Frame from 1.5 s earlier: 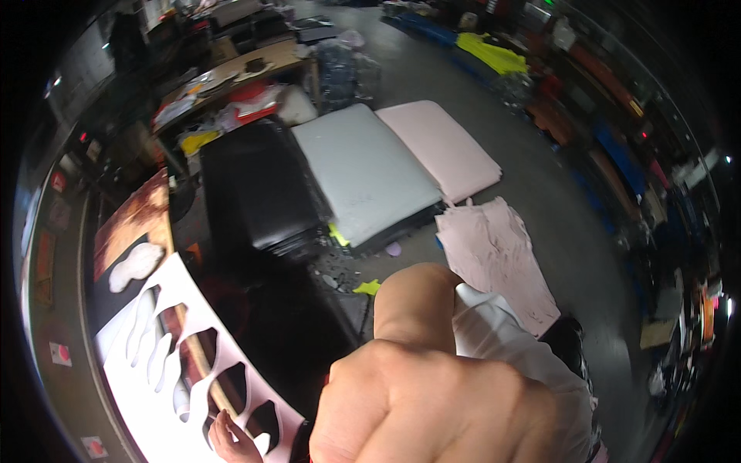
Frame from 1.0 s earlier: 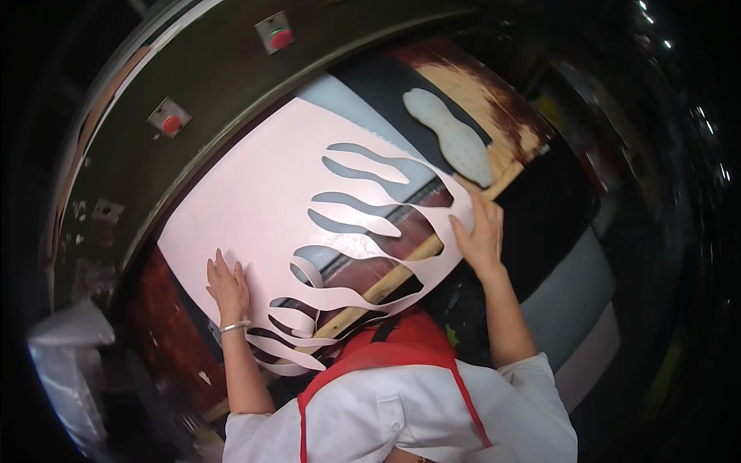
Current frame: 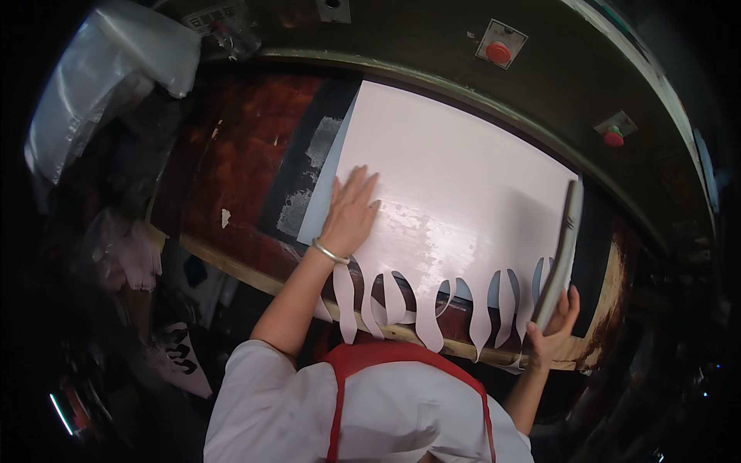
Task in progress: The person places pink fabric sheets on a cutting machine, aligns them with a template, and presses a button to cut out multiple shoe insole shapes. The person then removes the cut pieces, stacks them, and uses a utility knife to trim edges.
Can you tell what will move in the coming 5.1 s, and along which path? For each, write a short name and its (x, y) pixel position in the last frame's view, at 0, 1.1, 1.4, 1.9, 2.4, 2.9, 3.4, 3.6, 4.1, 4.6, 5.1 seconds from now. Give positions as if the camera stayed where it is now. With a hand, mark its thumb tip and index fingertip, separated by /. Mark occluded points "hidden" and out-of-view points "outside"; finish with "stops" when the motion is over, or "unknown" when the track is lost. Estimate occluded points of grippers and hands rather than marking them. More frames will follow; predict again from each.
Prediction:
pink fabric sheet: (446, 211) (441, 174) (466, 124) (468, 140) (447, 163) (474, 147) (454, 210) (440, 225) (441, 243) (431, 278) (397, 298)
insole-shaped cutting die: (562, 255) (411, 137) (411, 137) (411, 137) (396, 122) (440, 146) (432, 185) (432, 185) (432, 185) (432, 185) (440, 262)
sliding wooden press table with cutting mats: (399, 226) (361, 174) (388, 132) (388, 132) (354, 152) (399, 148) (408, 201) (413, 228) (414, 244) (400, 281) (387, 319)
left hand: (378, 210)/(374, 177) (344, 176)/(340, 177) (384, 102)/(376, 114) (373, 130)/(366, 141) (337, 202)/(327, 208) (326, 214)/(316, 218) (320, 200)/(311, 211) (318, 194)/(310, 204) (311, 198)/(307, 209) (288, 269)/(286, 276) (278, 324)/(275, 324)
right hand: (530, 322)/(572, 286) (612, 173)/(632, 186) (585, 124)/(621, 138) (465, 166)/(489, 146) (381, 171)/(407, 124) (427, 179)/(457, 131) (589, 160)/(619, 180) (600, 197)/(632, 232) (562, 298)/(556, 304) (473, 293)/(517, 275) (408, 349)/(460, 307)

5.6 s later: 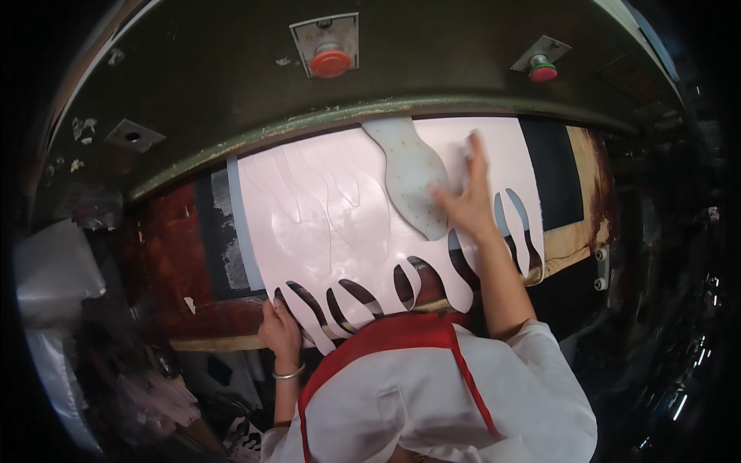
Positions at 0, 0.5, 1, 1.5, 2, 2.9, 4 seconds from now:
pink fabric sheet: (373, 220) (378, 196) (409, 193) (389, 247) (410, 251) (386, 214) (407, 274)
insole-shaped cutting die: (411, 171) (409, 153) (409, 153) (415, 207) (481, 200) (466, 144) (472, 227)
sliding wooden press table with cutting mats: (370, 231) (384, 202) (401, 216) (410, 261) (410, 261) (400, 215) (434, 281)
left hand: (274, 298)/(276, 300) (251, 232)/(253, 240) (250, 269)/(263, 283) (288, 339)/(290, 343) (304, 360)/(306, 357) (252, 252)/(255, 264) (283, 374)/(287, 377)
right hand: (438, 171)/(485, 124) (508, 77)/(563, 69) (557, 191)/(553, 202) (422, 279)/(444, 220) (485, 266)/(516, 216) (504, 106)/(561, 87) (483, 293)/(510, 244)

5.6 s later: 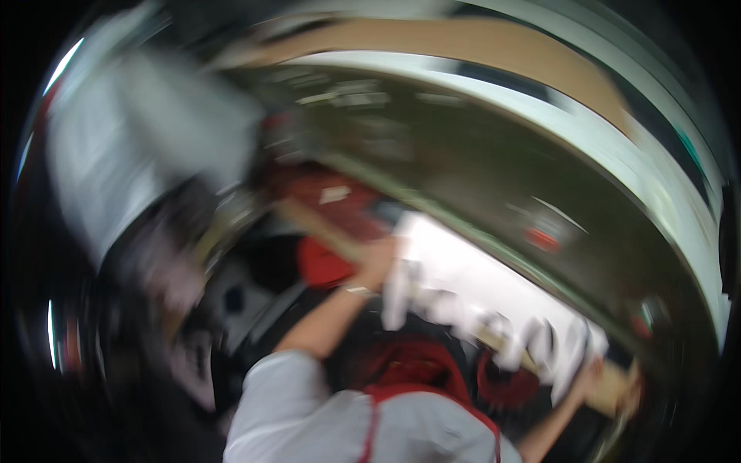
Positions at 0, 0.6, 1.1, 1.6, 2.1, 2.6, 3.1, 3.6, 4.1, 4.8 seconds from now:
pink fabric sheet: (486, 295) (519, 282) (489, 325) (547, 321) (533, 343) (526, 346) (509, 353) (500, 360) (486, 360) (481, 374)
insole-shaped cutting die: hidden hidden (609, 336) (594, 404) (575, 433) stops
stack of pink cut pieces: hidden hidden hidden hidden (558, 383) (519, 373) (497, 379) (479, 409) (454, 352) (348, 310)
sliding wooden press table with cutting mats: (452, 284) (434, 232) (425, 280) (479, 275) stops
left hand: (392, 250)/(391, 251) (439, 241)/(432, 244) (387, 306)/(382, 309) (529, 360)/(545, 345) (558, 387)/(565, 361) (499, 401)/(528, 383) (471, 404)/(496, 383) (469, 404)/(496, 401) (443, 368)/(468, 356) (329, 318)/(357, 290)
right hand: (593, 359)/(600, 352) (621, 343)/(631, 343) (621, 360)/(612, 344) (563, 415)/(587, 416) (535, 418)/(550, 412) (533, 420)/(546, 414) (496, 415)/(500, 413) (521, 404)/(498, 421) (452, 404)/(468, 394) (444, 416)/(460, 406)

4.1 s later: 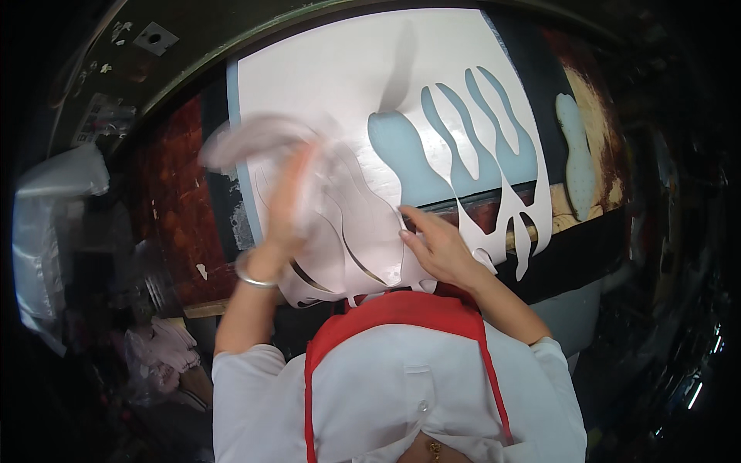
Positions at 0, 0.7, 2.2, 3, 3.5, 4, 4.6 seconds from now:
pink fabric sheet: (382, 162) (372, 163) (382, 161) (406, 160) (412, 179) (428, 165) (442, 198)
insole-shaped cutting die: (575, 156) (575, 156) (575, 156) (587, 175) (446, 147) (354, 154) (384, 191)
stack of pink cut pieces: (272, 145) (121, 178) (220, 255) (236, 273) stops
sliding wooden press table with cutting mats: (376, 174) (376, 174) (376, 174) (376, 174) (376, 174) (376, 174) (416, 216)
left hand: (320, 192)/(318, 150) (121, 199)/(126, 160) (254, 272)/(239, 241) (319, 198)/(303, 171) (339, 229)/(313, 207) (332, 232)/(305, 212) (314, 281)/(309, 280)
right hand: (409, 235)/(406, 207) (408, 250)/(404, 220) (557, 209)/(560, 200) (579, 221)/(601, 196) (469, 237)/(488, 180) (371, 218)/(372, 170) (548, 46)/(584, 39)

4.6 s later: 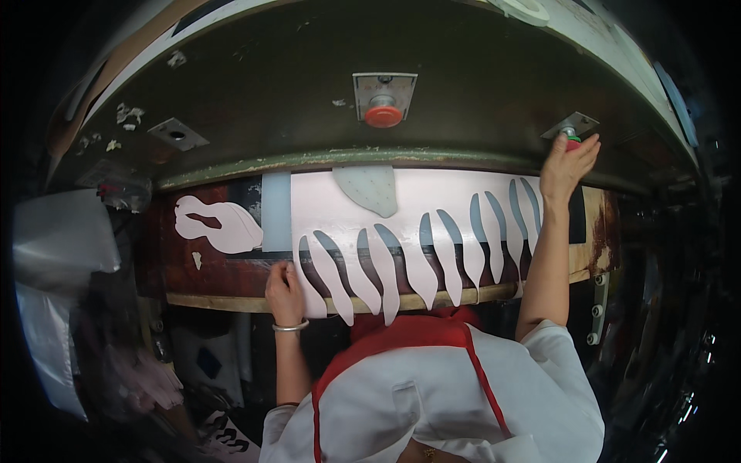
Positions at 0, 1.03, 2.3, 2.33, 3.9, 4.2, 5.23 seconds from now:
pink fabric sheet: (417, 220) (440, 239) (433, 239) (434, 236) (428, 276) (437, 272) (441, 280)
insole-shaped cutting die: (367, 188) (367, 188) (367, 188) (367, 188) (439, 232) (485, 248) (496, 240)
sliding wooden press table with cutting mats: (388, 237) (412, 251) (413, 248) (413, 245) (428, 285) (428, 285) (450, 307)
left hand: (292, 259)/(288, 256) (303, 296)/(308, 302) (308, 284)/(310, 290) (307, 276)/(310, 282) (315, 326)/(315, 329) (316, 329)/(315, 333) (325, 332)/(323, 338)
right hand: (561, 137)/(600, 141) (560, 241)/(579, 227) (574, 148)/(614, 147) (587, 135)/(627, 141) (447, 319)/(472, 278) (489, 323)/(520, 295) (510, 292)/(538, 257)

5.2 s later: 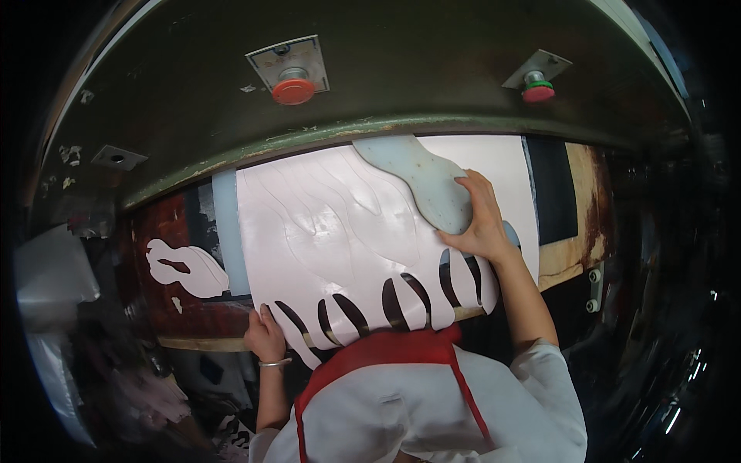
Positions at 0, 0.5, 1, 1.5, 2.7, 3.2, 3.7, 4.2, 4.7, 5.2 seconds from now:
pink fabric sheet: (376, 237) (391, 243) (389, 251) (370, 139) (245, 52) (242, 54) (243, 80) (240, 102) (239, 50) (243, 47)
insole-shaped cutting die: (417, 176) (451, 171) hidden hidden outside outside outside outside outside outside
sliding wooden press table with cutting mats: (370, 243) (421, 237) (453, 196) outside outside outside outside (244, 4) (290, 11) (319, 16)
left hand: (262, 304)/(264, 313) (259, 298)/(260, 306) (256, 278)/(259, 294) (204, 218)/(210, 226) (134, 136)/(137, 150) (134, 140)/(136, 157) (127, 140)/(130, 158) (123, 131)/(124, 152) (125, 135)/(128, 145) (137, 133)/(133, 127)
right hand: (446, 229)/(462, 177) (490, 213)/(518, 177) unknown

